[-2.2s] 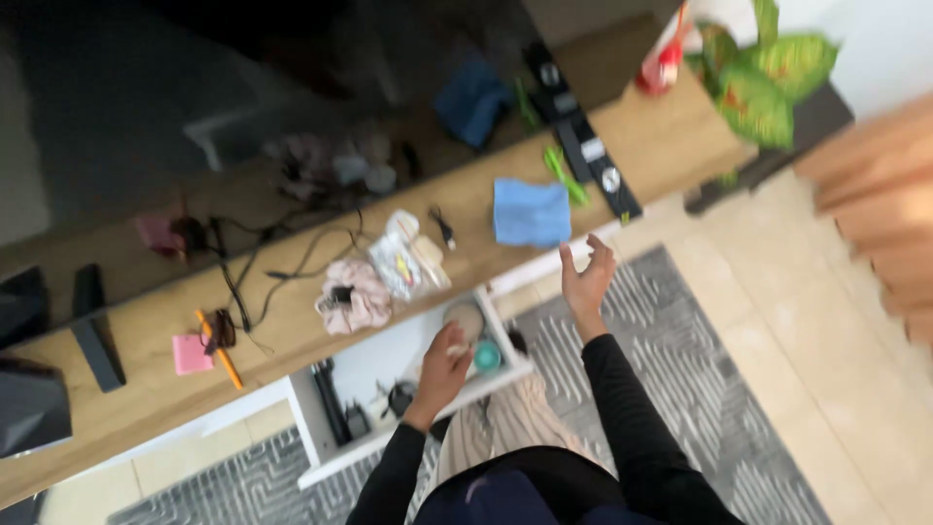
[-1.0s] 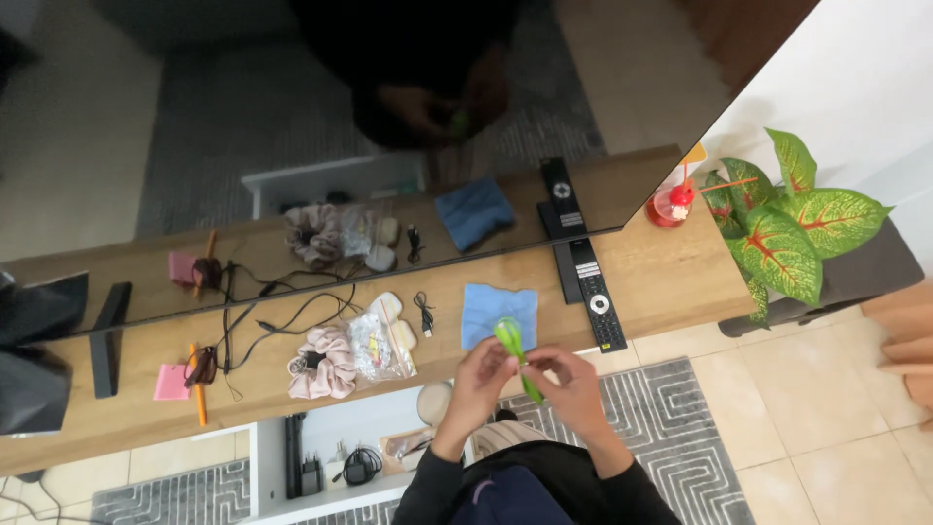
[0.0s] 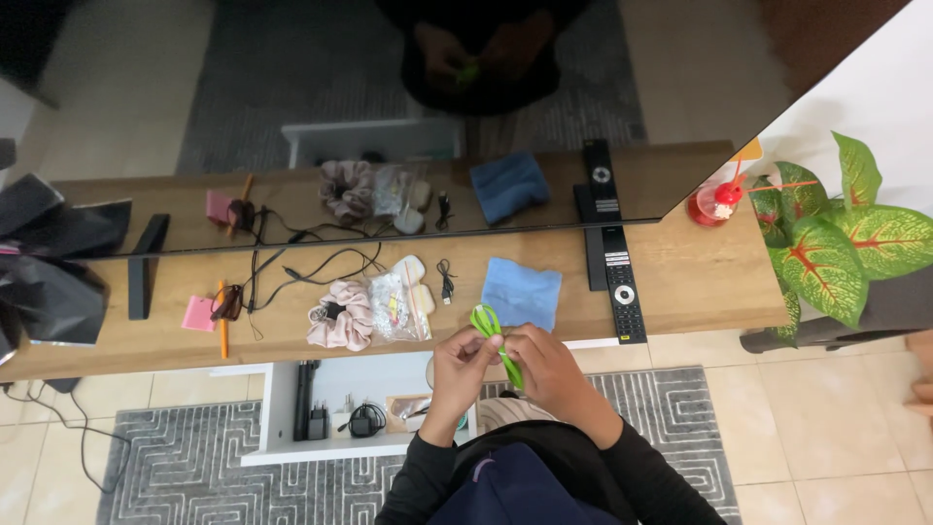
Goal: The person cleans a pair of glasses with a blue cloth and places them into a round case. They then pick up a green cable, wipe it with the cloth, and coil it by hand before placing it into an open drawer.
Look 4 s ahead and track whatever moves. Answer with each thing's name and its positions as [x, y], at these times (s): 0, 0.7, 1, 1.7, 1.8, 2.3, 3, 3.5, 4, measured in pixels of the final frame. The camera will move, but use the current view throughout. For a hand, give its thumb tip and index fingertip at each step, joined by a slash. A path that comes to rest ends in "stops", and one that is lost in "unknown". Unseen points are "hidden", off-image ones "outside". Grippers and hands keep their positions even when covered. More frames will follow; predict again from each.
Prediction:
green cable: [500, 346] [508, 352] [521, 344] [530, 343] [531, 344] [528, 338] [519, 346] [512, 337] [529, 334]
small white cable tie: [500, 344] [509, 349] [521, 349] [530, 343] [534, 343] [526, 347] [527, 334] [514, 331] [528, 332]
left hand: [500, 340]/[502, 340] [508, 344]/[507, 345] [519, 359]/[522, 332] [528, 358]/[527, 329] [530, 361]/[534, 333] [517, 358]/[524, 328] [513, 368]/[514, 351] [510, 357]/[515, 330] [518, 362]/[525, 332]
right hand: [509, 353]/[506, 345] [518, 365]/[515, 358] [529, 348]/[532, 344] [552, 331]/[552, 329] [553, 340]/[554, 339] [530, 355]/[534, 339] [543, 329]/[543, 306] [521, 347]/[523, 335] [527, 345]/[537, 336]

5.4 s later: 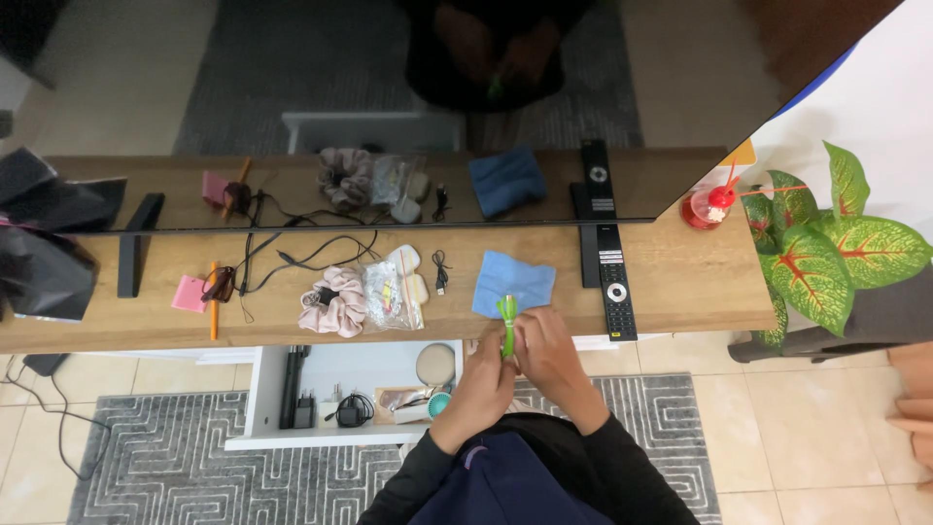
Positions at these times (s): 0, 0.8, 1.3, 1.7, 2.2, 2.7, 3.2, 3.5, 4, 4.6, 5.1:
green cable: [509, 327] [519, 324] [520, 321] [521, 332] [523, 345] [497, 329] [515, 343] [465, 340] [464, 333] [475, 338] [451, 360]
small white cable tie: [509, 322] hidden hidden hidden hidden [496, 330] [517, 332] [528, 333] hidden hidden [569, 307]
left hand: [508, 363]/[509, 338] [498, 350]/[512, 321] [502, 344]/[510, 323] [496, 354]/[506, 331] [496, 372]/[513, 342] [493, 337]/[497, 325] [493, 359]/[499, 351] [471, 345]/[471, 338] [462, 327]/[469, 319] [473, 335]/[478, 325] [395, 336]/[409, 323]
right hand: [515, 331]/[518, 324] [524, 323]/[528, 318] [524, 334]/[526, 330] [515, 348]/[517, 337] [531, 329]/[537, 323] [503, 343]/[512, 335] [532, 324]/[539, 317] [531, 332]/[535, 326] [568, 303]/[563, 299] [551, 294]/[550, 287] [477, 354]/[473, 340]

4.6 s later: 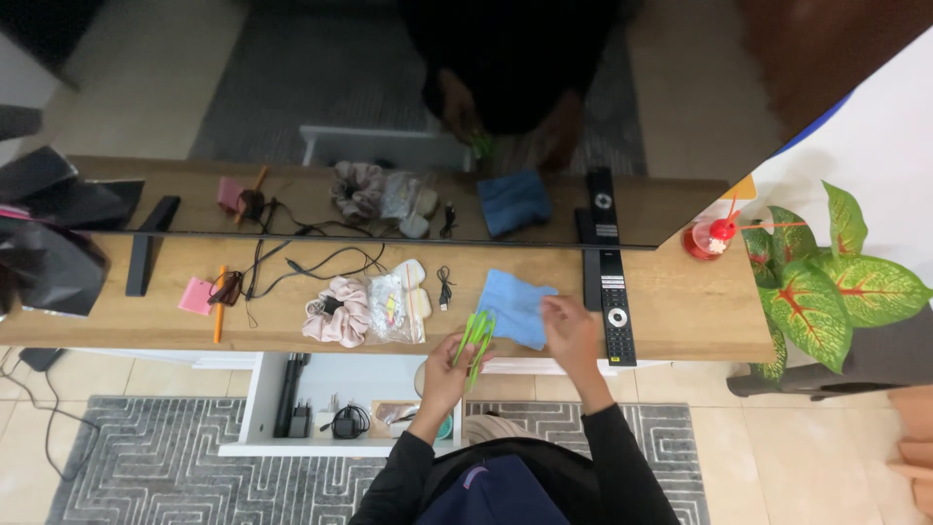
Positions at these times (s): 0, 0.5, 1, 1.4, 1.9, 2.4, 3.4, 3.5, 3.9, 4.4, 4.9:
green cable: [474, 346] [449, 366] [407, 388] [390, 400] [386, 348] [401, 320] [430, 267] [421, 265] [383, 333] [390, 338] [362, 327]
blue cloth: [515, 308] [515, 308] [510, 304] [503, 312] [425, 344] [474, 367] [494, 322] [490, 329] [491, 382] [431, 352] [363, 367]
left hand: [471, 342]/[477, 333] [395, 339]/[409, 328] [342, 365]/[365, 353] [356, 356]/[378, 354] [432, 392]/[411, 346] [468, 355]/[452, 332] [438, 275]/[446, 290] [429, 273]/[440, 289] [268, 286]/[281, 292] [359, 317]/[340, 316] [352, 335]/[352, 330]
right hand: [549, 305]/[548, 298] [475, 362]/[471, 348] [516, 284]/[517, 269] [509, 313]/[515, 292] [433, 402]/[426, 358] [504, 349]/[484, 322] [498, 313]/[486, 315] [492, 315]/[482, 316] [484, 383]/[482, 360] [441, 337]/[441, 316] [384, 355]/[391, 329]

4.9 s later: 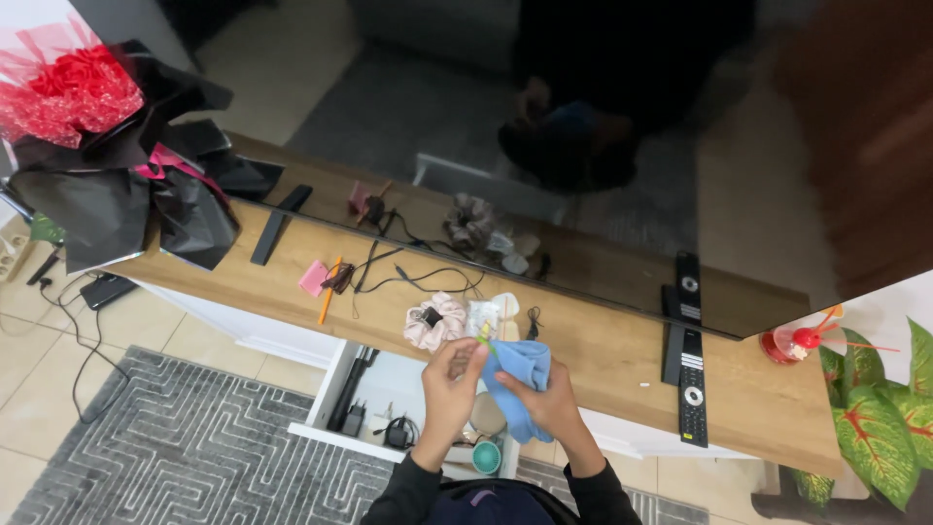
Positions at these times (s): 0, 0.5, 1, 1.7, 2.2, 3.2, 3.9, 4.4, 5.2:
green cable: [487, 346] [417, 357] [419, 339] [384, 346] [393, 334] [403, 355] [366, 355] [370, 325] [371, 341]
blue cloth: [518, 382] [481, 434] [451, 421] [539, 391] [455, 375] [433, 374] [429, 417] [530, 363] [460, 383]
left hand: [483, 350]/[480, 345] [373, 321]/[373, 314] [419, 371]/[434, 365] [400, 365]/[425, 363] [432, 376]/[449, 362] [411, 375]/[405, 366] [342, 329]/[343, 323] [383, 339]/[385, 340] [321, 320]/[325, 319]
right hand: [500, 376]/[508, 354] [465, 433]/[473, 409] [433, 414]/[447, 394] [553, 395]/[559, 386] [457, 378]/[448, 374] [440, 382]/[437, 381] [403, 433]/[424, 390] [549, 371]/[553, 358] [457, 371]/[467, 363]

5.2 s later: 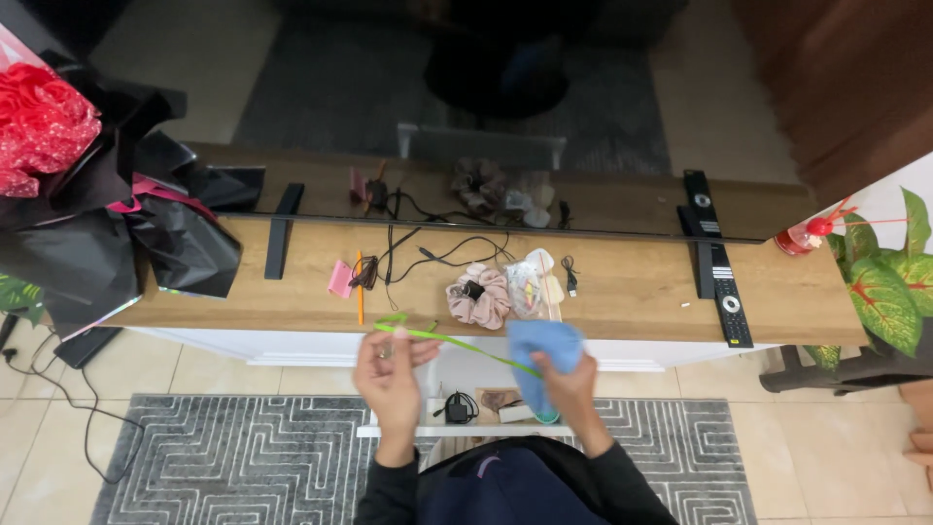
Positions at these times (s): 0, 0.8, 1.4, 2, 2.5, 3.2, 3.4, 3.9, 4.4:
green cable: [452, 341] [477, 339] [431, 329] [466, 322] [483, 304] [457, 288] [477, 292] [498, 292] [462, 275]
blue cloth: [544, 360] [508, 347] [560, 368] [641, 354] [513, 304] [565, 340] [595, 354] [630, 353] [629, 308]
left hand: [408, 334]/[408, 331] [473, 339]/[472, 339] [332, 311]/[333, 310] [388, 300]/[388, 301] [480, 308]/[477, 309] [379, 274]/[380, 275] [387, 270]/[388, 272] [427, 275]/[427, 279] [432, 265]/[432, 267]
right hand: [540, 350]/[543, 338] [515, 340]/[517, 334] [550, 379]/[559, 347] [658, 340]/[650, 343] [530, 311]/[526, 304] [561, 334]/[572, 322] [593, 344]/[603, 333] [657, 337]/[643, 343] [656, 306]/[644, 301]

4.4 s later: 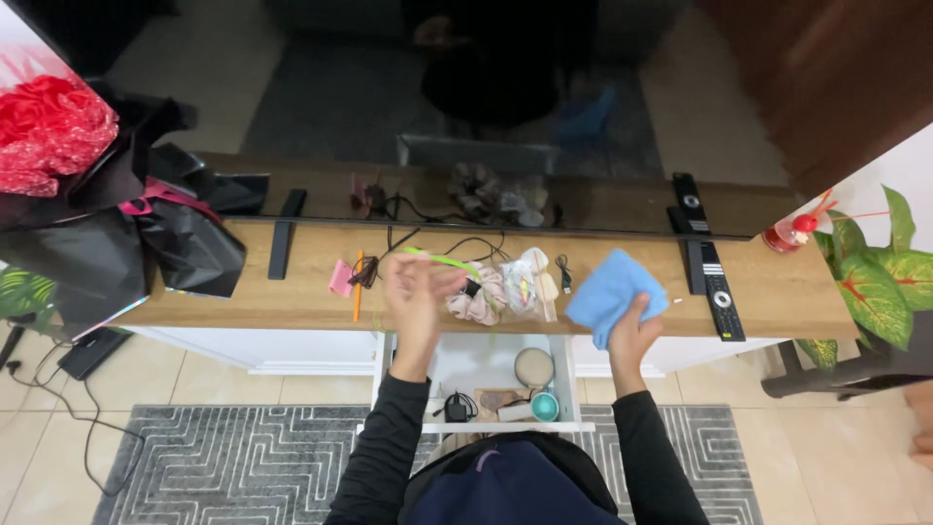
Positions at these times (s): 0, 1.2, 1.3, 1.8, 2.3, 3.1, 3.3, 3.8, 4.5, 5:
green cable: [449, 262] [483, 303] [479, 300] [449, 371] [481, 307] [450, 303] [457, 306] [464, 308] [481, 313] [501, 374]
blue cloth: [615, 295] [589, 345] [589, 348] [617, 317] [486, 291] [550, 338] [566, 324] [518, 273] [598, 304] [526, 301]
left hand: [420, 254]/[421, 256] [410, 275]/[410, 276] [402, 274]/[403, 275] [408, 284]/[420, 287] [501, 303]/[495, 301] [363, 263]/[365, 263] [376, 272]/[380, 271] [512, 294]/[506, 291] [462, 291]/[468, 281] [541, 311]/[537, 306]
right hand: [640, 291]/[629, 287] [607, 323]/[597, 326] [607, 326]/[598, 331] [652, 311]/[639, 309] [517, 287]/[497, 285] [544, 339]/[554, 320] [590, 303]/[579, 319] [549, 286]/[545, 286] [634, 295]/[613, 299] [565, 315]/[529, 298]

